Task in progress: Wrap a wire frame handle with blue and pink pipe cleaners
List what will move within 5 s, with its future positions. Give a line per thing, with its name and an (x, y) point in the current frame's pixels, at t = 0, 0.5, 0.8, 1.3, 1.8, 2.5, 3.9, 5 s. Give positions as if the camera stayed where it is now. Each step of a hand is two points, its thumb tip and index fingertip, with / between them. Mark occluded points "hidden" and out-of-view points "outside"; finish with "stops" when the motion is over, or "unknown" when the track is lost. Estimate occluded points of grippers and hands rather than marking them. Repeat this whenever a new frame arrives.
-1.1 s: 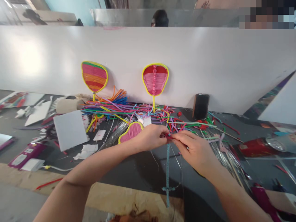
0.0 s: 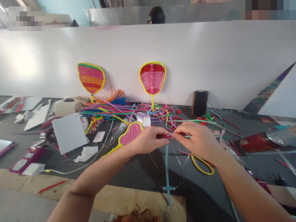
wire frame with blue-wrapped handle: (167, 165) (169, 165) (171, 160) (170, 169) (171, 171) (166, 173) (165, 179) (167, 175)
pink pipe cleaner: (171, 136) (171, 136) (174, 132) (181, 141) (181, 143) (181, 156) (166, 170) (220, 153)
left hand: (169, 141)/(170, 142) (171, 142)/(171, 142) (173, 140)/(170, 133) (175, 139)/(172, 137) (173, 141)/(172, 135) (171, 146)/(170, 144) (169, 149)/(173, 148) (171, 150)/(170, 143)
right hand: (174, 133)/(175, 137) (170, 133)/(173, 137) (174, 126)/(177, 132) (173, 133)/(180, 140) (170, 136)/(172, 141) (178, 134)/(174, 137) (172, 159)/(164, 159) (175, 139)/(178, 142)

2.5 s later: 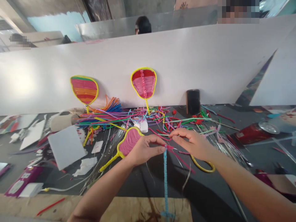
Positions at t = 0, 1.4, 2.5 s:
wire frame with blue-wrapped handle: (166, 177) (164, 183) (166, 178)
pink pipe cleaner: (179, 157) (164, 174) (213, 150)
right hand: (173, 136)/(170, 139) (169, 162)/(161, 163) (171, 141)/(174, 144)

